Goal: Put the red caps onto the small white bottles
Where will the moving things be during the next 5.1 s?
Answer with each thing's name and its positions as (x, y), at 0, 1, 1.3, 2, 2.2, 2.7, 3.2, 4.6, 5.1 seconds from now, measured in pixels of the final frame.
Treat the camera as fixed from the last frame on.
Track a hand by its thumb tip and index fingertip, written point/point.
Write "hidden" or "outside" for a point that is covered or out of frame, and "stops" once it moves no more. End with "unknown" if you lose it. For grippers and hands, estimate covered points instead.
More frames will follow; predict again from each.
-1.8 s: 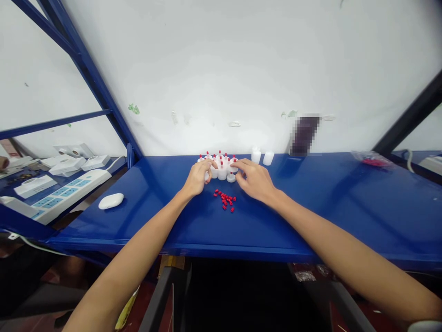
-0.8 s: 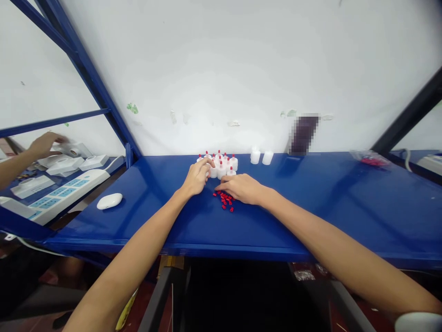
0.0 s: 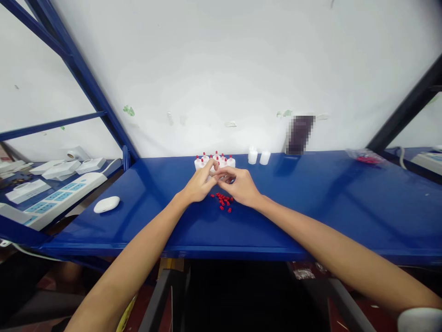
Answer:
small white bottle: (264, 158) (264, 158) (265, 157) (262, 155) (264, 154) (260, 160) (219, 168) (203, 169) (207, 174)
left hand: (219, 178)/(217, 173) (203, 160)/(206, 178) (201, 162)/(205, 178) (208, 160)/(213, 174) (210, 161)/(212, 175) (212, 163)/(213, 177) (207, 158)/(217, 164) (209, 165)/(205, 175) (213, 171)/(210, 180)
right hand: (219, 181)/(214, 176) (235, 176)/(225, 169) (259, 161)/(260, 146) (260, 158)/(255, 149) (263, 158)/(259, 148) (260, 165)/(257, 154) (224, 174)/(219, 163) (217, 198)/(212, 201) (225, 176)/(222, 176)

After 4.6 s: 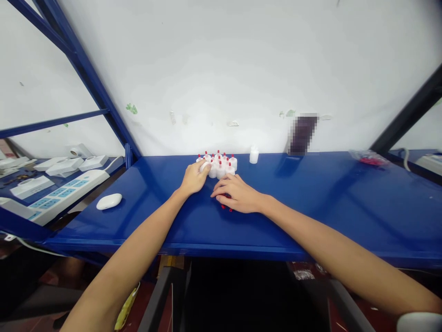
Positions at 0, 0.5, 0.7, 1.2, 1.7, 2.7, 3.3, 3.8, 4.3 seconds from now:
small white bottle: (204, 168) (209, 172) (211, 174) (211, 175) (211, 173) hidden hidden hidden hidden
left hand: (211, 164)/(207, 174) (214, 170)/(211, 179) (216, 174)/(214, 181) (223, 176)/(211, 183) (212, 160)/(210, 183) (215, 165)/(208, 183) stops
right hand: (218, 197)/(213, 200) (226, 175)/(223, 175) (224, 178)/(223, 171) (221, 185)/(219, 176) (223, 186)/(217, 183) (228, 187)/(232, 186) (221, 194)/(219, 196) (225, 192)/(220, 193) (226, 185)/(224, 188)

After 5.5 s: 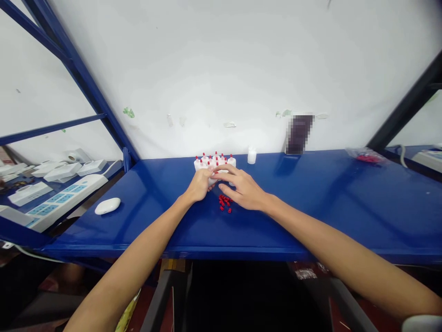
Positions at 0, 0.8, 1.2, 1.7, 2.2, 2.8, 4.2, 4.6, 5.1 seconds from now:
small white bottle: (213, 179) (229, 180) stops
small red cap: hidden hidden hidden hidden (218, 198) (217, 180) hidden hidden hidden
left hand: (213, 165)/(215, 185) (213, 167)/(211, 184) (216, 169)/(212, 185) (216, 170)/(212, 185) (216, 170)/(212, 186) (217, 172)/(217, 187) (212, 171)/(210, 166) (215, 170)/(212, 172) (221, 178)/(215, 181)
right hand: (221, 185)/(213, 183) (230, 179)/(228, 179) (225, 195)/(217, 198) (226, 195)/(219, 198) (225, 196)/(217, 199) (218, 181)/(218, 180) (215, 190)/(202, 183) (236, 171)/(226, 166) (242, 168)/(233, 166)

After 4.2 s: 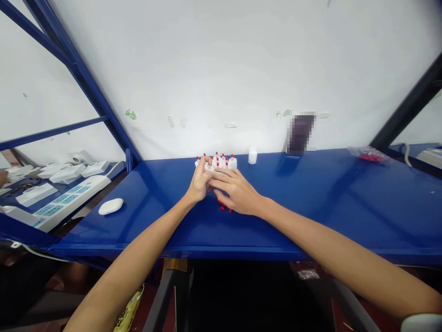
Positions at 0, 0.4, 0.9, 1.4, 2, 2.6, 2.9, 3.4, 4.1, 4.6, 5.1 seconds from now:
small white bottle: hidden (207, 173) (209, 178) (207, 176) (204, 178) (212, 183) (215, 183) (215, 175) (211, 178) (215, 177) (216, 177)
small red cap: hidden hidden hidden hidden (229, 202) (228, 197) (224, 178) (222, 181) stops
left hand: (213, 172)/(211, 167) (216, 170)/(214, 172) (222, 179)/(217, 181) (220, 176)/(215, 177) (208, 156)/(210, 171) (216, 166)/(216, 181) (219, 168)/(221, 179) (225, 178)/(222, 171) (215, 174)/(214, 167) (217, 176)/(219, 175) (219, 179)/(222, 179)
right hand: (216, 190)/(204, 183) (237, 171)/(227, 166) (243, 168)/(234, 166) (252, 165)/(250, 159) (235, 202)/(232, 203) (234, 199)/(230, 200) (228, 180)/(223, 180) (225, 186)/(220, 178) (219, 193)/(207, 189) (220, 190)/(211, 192) (221, 190)/(219, 195)

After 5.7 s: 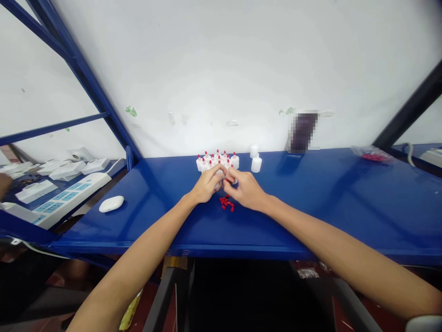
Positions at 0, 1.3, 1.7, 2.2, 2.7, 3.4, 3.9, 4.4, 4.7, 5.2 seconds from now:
small white bottle: (256, 164) (256, 164) (256, 164) (256, 164) (256, 164) (256, 164) (256, 164) (256, 164) (255, 164) (217, 174)
small red cap: hidden hidden hidden (226, 197) (221, 177) stops
left hand: (223, 173)/(226, 177) (218, 171)/(219, 164) (215, 170)/(214, 178) (215, 170)/(217, 181) (219, 175)/(225, 168) (219, 177)/(226, 165) (221, 173)/(224, 161) (212, 166)/(214, 175) (209, 165)/(215, 173) (212, 164)/(223, 158)
right hand: (226, 184)/(233, 185) (219, 190)/(207, 187) (227, 185)/(218, 183) (231, 197)/(227, 198) (219, 181)/(221, 178) (216, 179)/(217, 179) (219, 176)/(218, 178) (232, 169)/(226, 164) (254, 165)/(253, 156) (220, 180)/(214, 165)

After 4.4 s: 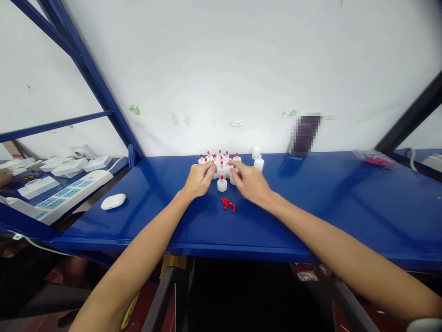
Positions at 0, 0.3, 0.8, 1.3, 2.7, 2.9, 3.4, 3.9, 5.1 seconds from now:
small white bottle: (259, 164) (257, 165) (220, 174) (218, 179) (213, 172) (212, 172) (211, 173) (214, 172) (218, 175)
small red cap: hidden hidden hidden hidden hidden (229, 202) (229, 202) hidden (232, 186)
left hand: (214, 166)/(216, 175) (212, 164)/(217, 173) (215, 163)/(225, 158) (221, 165)/(229, 163) (215, 165)/(217, 175) (214, 166)/(216, 176) (210, 163)/(212, 178) (214, 165)/(221, 172) (219, 173)/(223, 175)
right hand: (234, 170)/(228, 164) (256, 166)/(254, 157) (223, 180)/(217, 164) (221, 183)/(211, 177) (230, 192)/(225, 190) (233, 199)/(227, 200) (233, 200)/(227, 203) (236, 200)/(228, 199) (235, 188)/(231, 189)

